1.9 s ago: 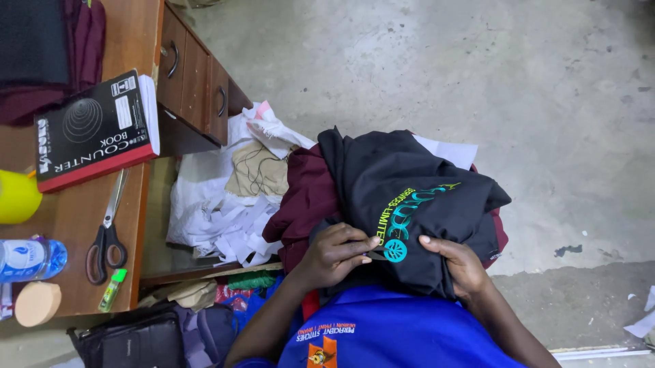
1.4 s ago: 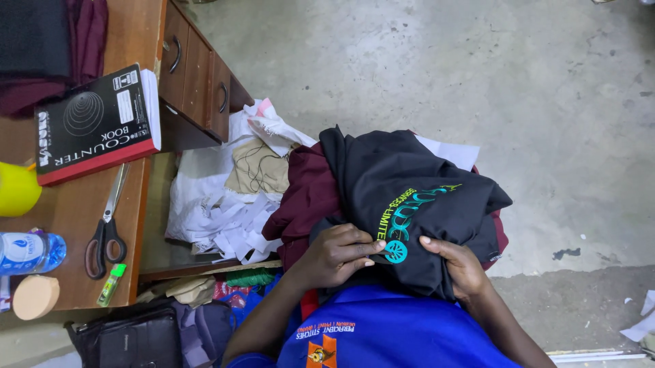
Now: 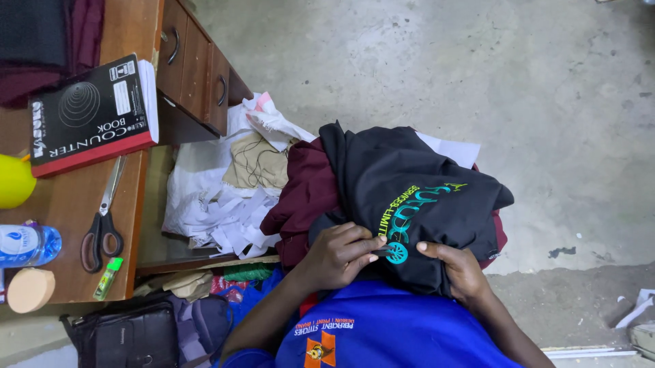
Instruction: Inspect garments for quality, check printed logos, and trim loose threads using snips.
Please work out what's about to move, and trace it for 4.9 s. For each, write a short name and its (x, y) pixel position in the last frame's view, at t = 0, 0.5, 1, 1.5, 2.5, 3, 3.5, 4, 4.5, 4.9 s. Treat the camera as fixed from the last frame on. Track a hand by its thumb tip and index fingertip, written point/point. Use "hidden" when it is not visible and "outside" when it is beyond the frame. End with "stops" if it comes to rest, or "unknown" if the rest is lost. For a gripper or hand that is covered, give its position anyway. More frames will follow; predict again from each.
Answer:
left hand: (377, 257)/(382, 246) (379, 255)/(384, 246) (376, 254)/(385, 244) (377, 254)/(386, 242) (380, 248)/(385, 234) (376, 248)/(381, 233) stops
right hand: (431, 253)/(424, 232) (431, 253)/(426, 231) (430, 253)/(425, 231) (426, 249)/(423, 227) (422, 243)/(419, 223) (423, 243)/(411, 236) (420, 243)/(409, 235) (418, 245)/(408, 231) (419, 247)/(409, 234) (418, 247)/(410, 227)

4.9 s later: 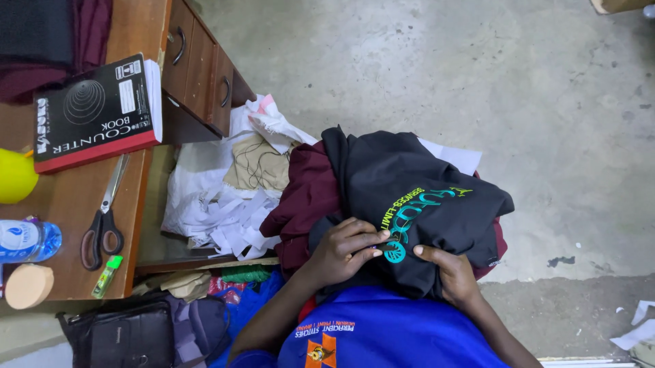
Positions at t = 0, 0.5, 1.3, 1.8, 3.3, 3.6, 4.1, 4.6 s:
purple thread snips: (380, 246) (380, 248) (384, 250) (385, 258) (384, 244) (384, 247) (377, 240) (380, 239)
left hand: (378, 253)/(387, 234) (380, 254)/(387, 237) (379, 256)/(389, 241) (386, 265)/(397, 243) (384, 250)/(387, 228) (384, 251)/(390, 231) (380, 246)/(381, 219) (388, 244)/(386, 221)
right hand: (420, 253)/(412, 233) (423, 254)/(413, 240) (423, 256)/(413, 250) (423, 263)/(415, 259) (441, 265)/(443, 270) (440, 264)/(439, 266) (438, 277)/(434, 273) (438, 282)/(437, 276)

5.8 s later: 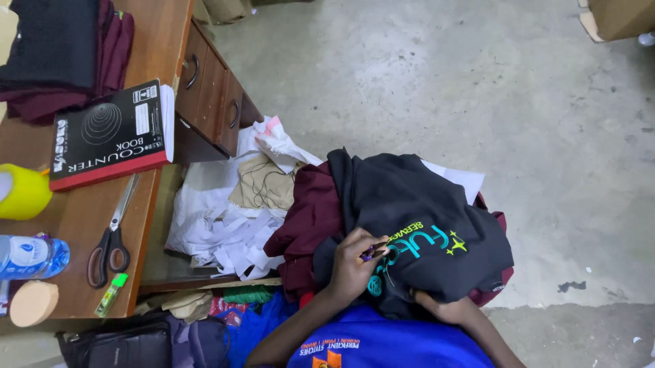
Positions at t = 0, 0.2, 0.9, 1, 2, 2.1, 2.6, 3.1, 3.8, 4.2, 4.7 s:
purple thread snips: (374, 254) (376, 260) (388, 258) (389, 256) (405, 272) (402, 281) (397, 256) (396, 247) (382, 248) (382, 248) (397, 257)
left hand: (387, 253)/(385, 243) (377, 253)/(384, 245) (376, 253)/(386, 234) (383, 248)/(384, 244) (407, 272)/(410, 267) (405, 281)/(413, 275) (397, 258)/(400, 230) (395, 251)/(397, 224) (399, 254)/(409, 240) (399, 254)/(408, 241) (401, 255)/(406, 249)
right hand: (421, 297)/(418, 286) (420, 296)/(417, 286) (415, 299)/(414, 286) (413, 302)/(413, 293) (444, 243)/(426, 243) (433, 249)/(423, 251) (433, 262)/(422, 260) (428, 269)/(420, 266) (436, 255)/(432, 247) (430, 256)/(431, 245) (425, 259)/(426, 248)

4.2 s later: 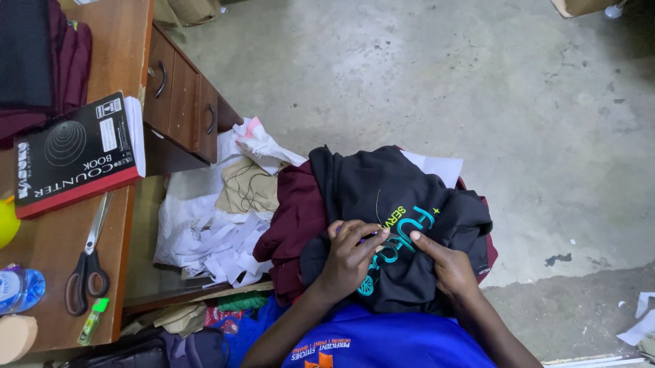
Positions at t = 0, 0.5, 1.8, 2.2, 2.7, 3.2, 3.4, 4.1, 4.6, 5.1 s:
purple thread snips: (365, 240) (381, 247) (387, 247) (388, 248) (390, 249) (392, 246) (388, 247) (368, 249) stops
left hand: (383, 244)/(391, 231) (385, 245)/(389, 239) (389, 253)/(395, 236) (389, 251)/(396, 234) (390, 251)/(396, 242) (391, 248)/(395, 242) (389, 245)/(393, 237) (373, 258)/(380, 240) (377, 256)/(383, 239) (372, 256)/(378, 240)
right hand: (416, 243)/(417, 231) (411, 246)/(413, 235) (422, 244)/(415, 238) (417, 249)/(421, 246) (415, 250)/(421, 248) (410, 251)/(418, 249) (418, 249)/(420, 249) (427, 240)/(413, 237) (423, 241)/(413, 241) (422, 238)/(416, 246)

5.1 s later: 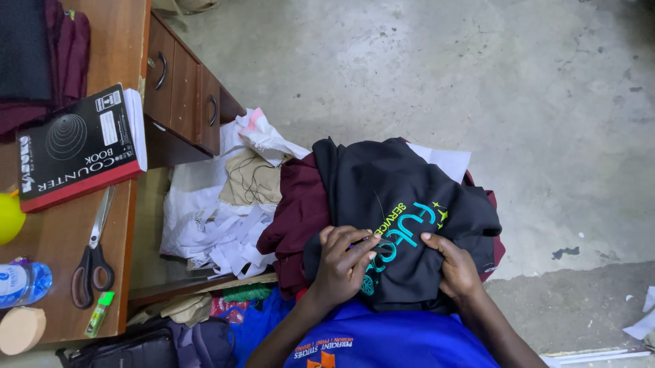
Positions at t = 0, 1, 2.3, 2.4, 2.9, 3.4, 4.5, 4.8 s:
left hand: (375, 251)/(381, 236) (376, 252)/(384, 240) (377, 253)/(383, 239) (376, 252)/(382, 240) (382, 252)/(386, 240) (377, 251)/(381, 242) (377, 257)/(385, 243) (380, 257)/(386, 250)
right hand: (427, 234)/(420, 241) (430, 240)/(425, 250) (431, 247)/(419, 245) (429, 244)/(421, 248) (427, 243)/(423, 251) (429, 249)/(417, 246) stops

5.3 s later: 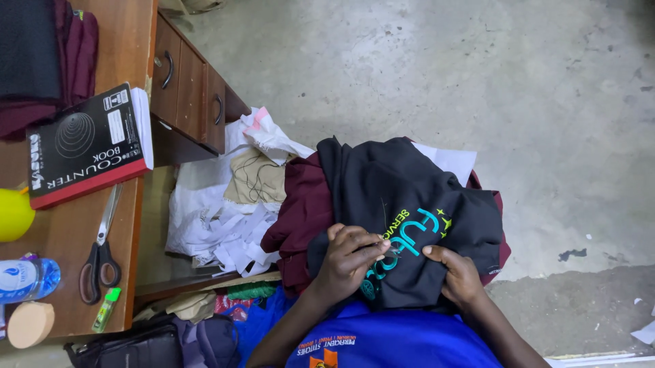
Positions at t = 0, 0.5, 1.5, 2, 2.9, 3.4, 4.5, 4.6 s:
purple thread snips: (383, 250) (385, 250) (385, 247) (380, 245) (383, 242) (384, 234) stops
left hand: (383, 255)/(390, 245) (384, 255)/(390, 247) (386, 255)/(387, 238) (382, 251)/(383, 235) (383, 246)/(385, 233) (392, 246)/(403, 226) (389, 238)/(397, 226) (389, 238)/(398, 228)
right hand: (431, 263)/(423, 253) (431, 268)/(424, 257) (436, 255)/(425, 251) (429, 271)/(426, 259) (434, 260)/(426, 260) (422, 261)/(416, 257) (415, 265)/(413, 262) (415, 265)/(412, 258)

